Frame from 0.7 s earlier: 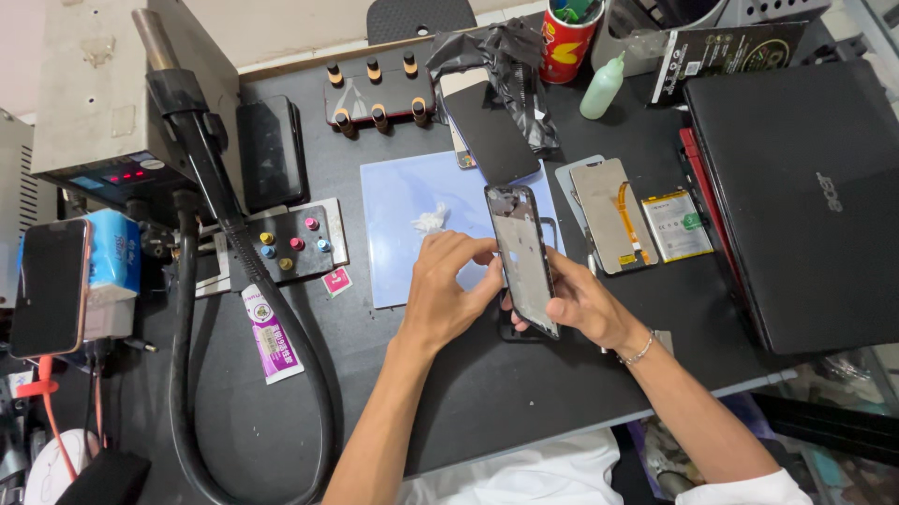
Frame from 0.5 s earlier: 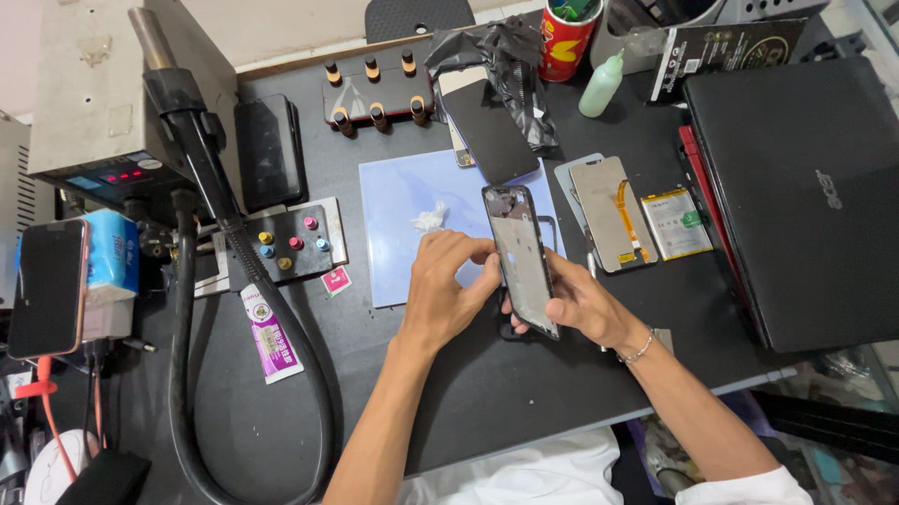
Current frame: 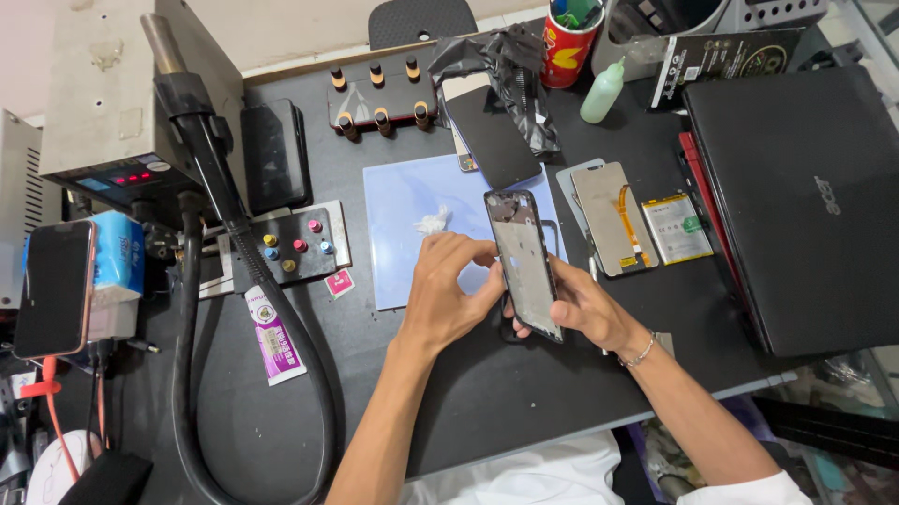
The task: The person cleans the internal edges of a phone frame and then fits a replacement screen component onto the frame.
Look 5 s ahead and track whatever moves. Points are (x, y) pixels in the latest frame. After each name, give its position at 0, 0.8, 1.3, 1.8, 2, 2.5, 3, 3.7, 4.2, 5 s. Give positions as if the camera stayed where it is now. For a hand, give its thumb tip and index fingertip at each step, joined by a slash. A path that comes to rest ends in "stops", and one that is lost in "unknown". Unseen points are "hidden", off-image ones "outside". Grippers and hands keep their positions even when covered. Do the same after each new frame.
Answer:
right hand: (557, 310)/(510, 269) (556, 313)/(508, 268) (553, 315)/(508, 269) (554, 313)/(509, 273) (556, 313)/(509, 269) (556, 314)/(509, 272) (557, 316)/(509, 265) (544, 324)/(508, 275) (557, 315)/(508, 268) (556, 319)/(506, 272)

